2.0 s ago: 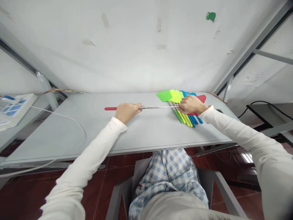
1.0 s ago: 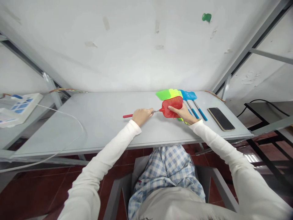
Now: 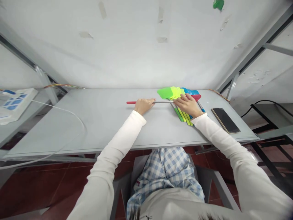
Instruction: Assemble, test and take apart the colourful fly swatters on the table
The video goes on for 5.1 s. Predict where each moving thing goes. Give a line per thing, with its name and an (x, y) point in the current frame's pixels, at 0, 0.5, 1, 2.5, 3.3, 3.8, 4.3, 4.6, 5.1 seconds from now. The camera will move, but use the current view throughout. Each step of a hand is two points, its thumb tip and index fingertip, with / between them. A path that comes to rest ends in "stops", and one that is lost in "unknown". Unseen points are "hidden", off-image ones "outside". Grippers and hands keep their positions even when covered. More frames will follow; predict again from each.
red fly swatter: (164, 102) (170, 100) (164, 98) (174, 98) (178, 101) (174, 103) (161, 102) (163, 107) (155, 103)
left hand: (154, 101)/(150, 104) (146, 98)/(143, 102) (135, 97)/(131, 103) (134, 101)/(133, 103) (149, 103)/(146, 105) (151, 103)/(148, 106) (144, 100)/(141, 104) (152, 105)/(148, 108) (144, 101)/(140, 105)
right hand: (177, 103)/(174, 102) (181, 99)/(180, 99) (185, 97)/(188, 99) (190, 91)/(191, 98) (176, 95)/(180, 103) (168, 99)/(172, 105) (173, 98)/(177, 105) (164, 103)/(168, 108) (179, 91)/(179, 91)

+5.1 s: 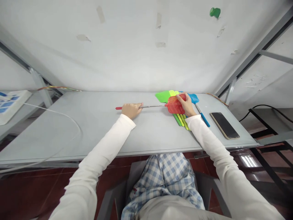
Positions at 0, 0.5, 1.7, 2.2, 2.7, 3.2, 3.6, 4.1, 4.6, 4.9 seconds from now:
red fly swatter: (153, 106) (153, 111) (163, 107) (163, 108) (144, 109) (104, 106) (98, 108) stops
bunch of green, yellow and blue fly swatters: (178, 108) (178, 108) (178, 108) (181, 109) (155, 110) (115, 108) (109, 108) stops
blue mesh swatter head: hidden hidden hidden hidden hidden hidden hidden (156, 105) (179, 111) (181, 112)
telescopic metal rod: hidden hidden hidden hidden hidden hidden hidden (148, 116) (162, 111) (165, 113)
blue handle grip: hidden hidden hidden hidden hidden hidden hidden (139, 132) (147, 110) (149, 116)
left hand: (142, 105)/(138, 108) (149, 109)/(145, 112) (165, 109)/(162, 113) (165, 110)/(166, 105) (146, 112)/(147, 108) (116, 109)/(109, 104) (121, 111)/(118, 107) (145, 120)/(144, 119) (165, 113)/(165, 110) (173, 114)/(171, 112)
right hand: (177, 95)/(178, 95) (169, 101)/(172, 99) (184, 103)/(184, 103) (187, 108)/(190, 108) (159, 109)/(160, 113) (120, 110)/(124, 105) (153, 111)/(150, 111) (178, 105)/(177, 101) (175, 106)/(178, 102) (174, 102)/(173, 102)

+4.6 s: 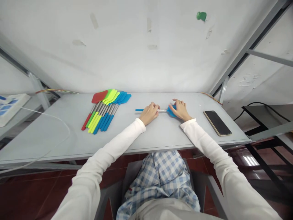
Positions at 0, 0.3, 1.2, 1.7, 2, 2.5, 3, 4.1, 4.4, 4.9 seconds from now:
blue mesh swatter head: (173, 110) (176, 111) (168, 102) (161, 101) (167, 100) (166, 101) (166, 103) stops
telescopic metal rod: (157, 111) (160, 113) (151, 104) (144, 102) (149, 102) (145, 101) (146, 102) stops
blue handle grip: (141, 110) (143, 116) (134, 104) (127, 102) (131, 103) (128, 101) (130, 103) stops
left hand: (159, 113)/(159, 110) (167, 113)/(165, 112) (155, 104)/(158, 104) (149, 102)/(152, 102) (153, 103)/(156, 102) (150, 102)/(153, 103) (152, 103)/(154, 104) stops
right hand: (169, 106)/(172, 101) (168, 102)/(167, 102) (164, 104)/(165, 96) (163, 109)/(159, 103) (166, 106)/(168, 94) (174, 98)/(169, 99) (171, 102)/(168, 104) (173, 104)/(172, 108) (171, 102)/(168, 100) (174, 106)/(172, 112)

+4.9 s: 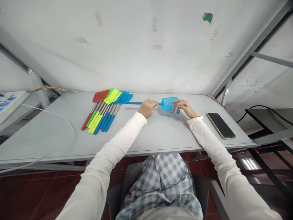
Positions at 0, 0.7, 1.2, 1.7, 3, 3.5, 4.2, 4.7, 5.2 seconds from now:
blue mesh swatter head: (170, 105) (171, 104) (173, 103) (173, 106) (188, 104) (185, 102) (188, 102) stops
telescopic metal rod: (150, 104) (150, 104) (151, 104) (151, 103) (157, 98) (155, 104) (171, 97) (185, 104) (185, 99)
blue handle grip: (133, 103) (134, 104) (135, 106) (135, 102) (153, 119) (157, 124) (165, 106) (171, 111) (172, 109)
left hand: (156, 105)/(158, 106) (155, 104)/(158, 105) (155, 105)/(159, 105) (155, 104)/(160, 104) (160, 91)/(161, 87) (156, 97)/(156, 95) (166, 107)/(164, 100) (170, 112)/(173, 112) (167, 111)/(170, 113)
right hand: (178, 107)/(175, 113) (180, 98)/(178, 103) (178, 105)/(177, 103) (175, 103)/(173, 103) (187, 98)/(184, 96) (181, 104)/(181, 100) (170, 98)/(169, 100) (186, 95)/(187, 104) (187, 89)/(189, 99)

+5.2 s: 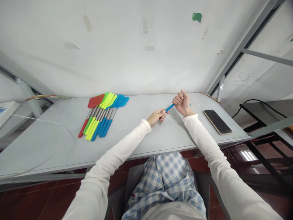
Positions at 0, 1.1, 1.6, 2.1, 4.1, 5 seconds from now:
telescopic metal rod: (181, 98) (178, 106) (174, 110) (164, 116) (166, 117) (166, 117)
blue handle grip: (168, 109) (167, 118) (154, 108) (158, 110) (189, 117) (189, 117)
blue mesh swatter head: hidden hidden hidden hidden (132, 98) (173, 88)
blue handle grip: hidden hidden hidden hidden (110, 125) (148, 128)
left hand: (164, 111)/(168, 113) (172, 118)/(163, 122) (156, 106)/(160, 107) (162, 111)/(158, 105) (126, 108)/(126, 103) (168, 101)/(167, 107)
right hand: (182, 89)/(184, 98) (180, 91)/(184, 101) (176, 95)/(177, 97) (162, 106)/(162, 101) (164, 106)/(162, 106) (175, 87)/(174, 95)

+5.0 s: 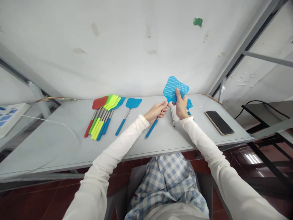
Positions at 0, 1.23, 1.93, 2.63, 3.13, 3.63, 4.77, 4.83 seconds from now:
blue mesh swatter head: (175, 89) (192, 86) (192, 95) (192, 103) stops
telescopic metal rod: (163, 111) (163, 129) (154, 114) (169, 96) (173, 100) (171, 103) (162, 108) (162, 108)
blue handle grip: (152, 128) (155, 164) (156, 138) (161, 117) (159, 114) (159, 113) (146, 110) (148, 110)
left hand: (170, 101)/(170, 108) (167, 106)/(165, 110) (152, 100)/(153, 100) (165, 116)/(166, 115) (162, 116)/(163, 115) (161, 113)/(164, 115) (148, 110)/(148, 106) (149, 111)/(147, 105)
right hand: (177, 88)/(177, 96) (189, 84)/(190, 89) unknown

